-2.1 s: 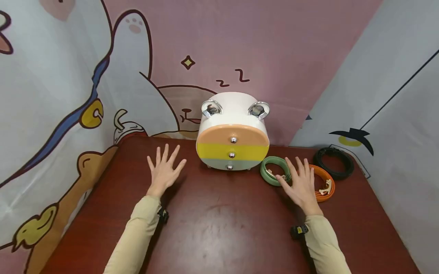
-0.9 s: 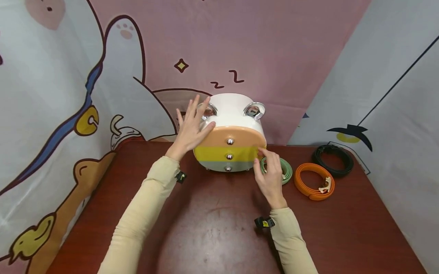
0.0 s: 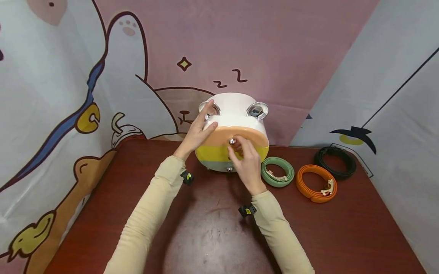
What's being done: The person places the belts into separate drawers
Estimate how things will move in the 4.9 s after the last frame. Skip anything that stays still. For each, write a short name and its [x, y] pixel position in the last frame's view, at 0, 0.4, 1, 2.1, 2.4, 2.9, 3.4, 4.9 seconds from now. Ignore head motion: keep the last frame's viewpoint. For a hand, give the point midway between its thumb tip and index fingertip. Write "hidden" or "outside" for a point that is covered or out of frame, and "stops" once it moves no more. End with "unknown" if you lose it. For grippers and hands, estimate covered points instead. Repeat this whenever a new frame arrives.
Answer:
peach drawer with silver knob: [229, 136] [230, 136] [231, 141] [233, 147] [233, 150] [233, 154] [234, 159] [233, 159]
right hand: [236, 142] [236, 140] [236, 146] [238, 160] [238, 167] [237, 177] [239, 184] [275, 163]

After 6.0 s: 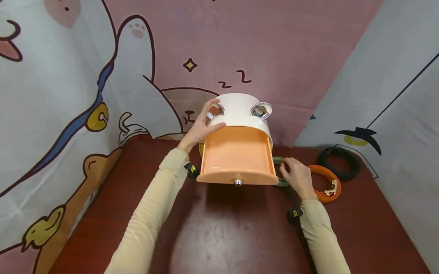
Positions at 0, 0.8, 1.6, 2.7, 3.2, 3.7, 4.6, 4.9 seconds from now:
coiled green belt: [280, 171] [281, 172] [283, 171] [288, 164] [294, 155] [296, 146] [265, 143] [252, 144]
right hand: [287, 164] [291, 162] [295, 161] [306, 152] [317, 143] [319, 133] [284, 127] [270, 128]

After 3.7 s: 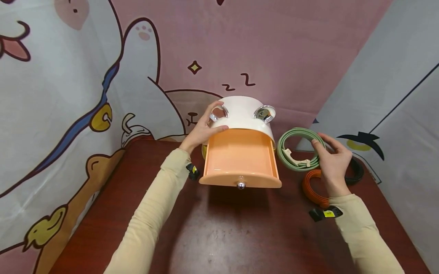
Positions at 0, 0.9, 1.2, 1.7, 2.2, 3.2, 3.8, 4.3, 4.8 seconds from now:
coiled green belt: [301, 149] [270, 145] [258, 147] [244, 152] [235, 151] [241, 154] stops
right hand: [322, 136] [288, 130] [274, 131] [257, 137] [247, 136] [247, 138] [253, 140] [258, 152] [257, 178]

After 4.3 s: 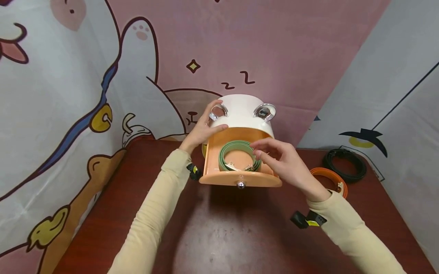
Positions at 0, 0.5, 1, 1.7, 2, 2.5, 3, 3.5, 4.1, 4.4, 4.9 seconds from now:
peach drawer with silver knob: [240, 175] [240, 175] [239, 175] [239, 174] [239, 174] [239, 170] [238, 164] [237, 158] [237, 151] [237, 144] [237, 138]
right hand: [258, 152] [256, 178] [249, 189] [247, 188] [246, 187] [246, 182] [247, 176] [246, 168] [247, 160] [246, 153] [246, 144]

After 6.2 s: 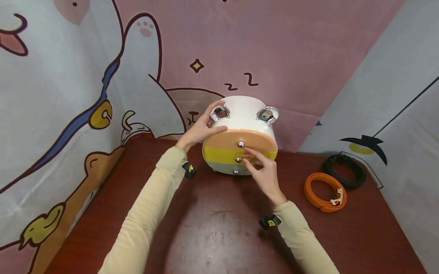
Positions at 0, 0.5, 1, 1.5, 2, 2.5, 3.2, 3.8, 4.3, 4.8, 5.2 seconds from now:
yellow drawer with silver knob: [237, 158] [237, 158] [239, 156] [240, 156] [240, 158] [241, 161] [242, 164] [241, 167] [241, 168] [240, 168] [240, 172]
right hand: [249, 155] [245, 161] [242, 161] [242, 161] [241, 164] [242, 169] [244, 178] [243, 184] [244, 186] [240, 185] [240, 192]

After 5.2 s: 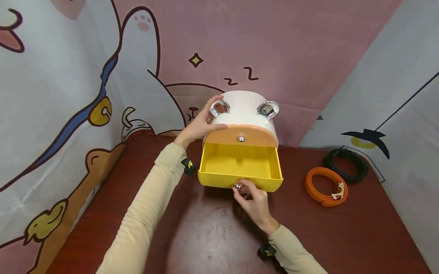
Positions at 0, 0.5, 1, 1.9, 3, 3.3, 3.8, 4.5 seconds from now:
right hand: [240, 188] [242, 193] [243, 195] [268, 188] [292, 181] [300, 182] [324, 181] [351, 186]

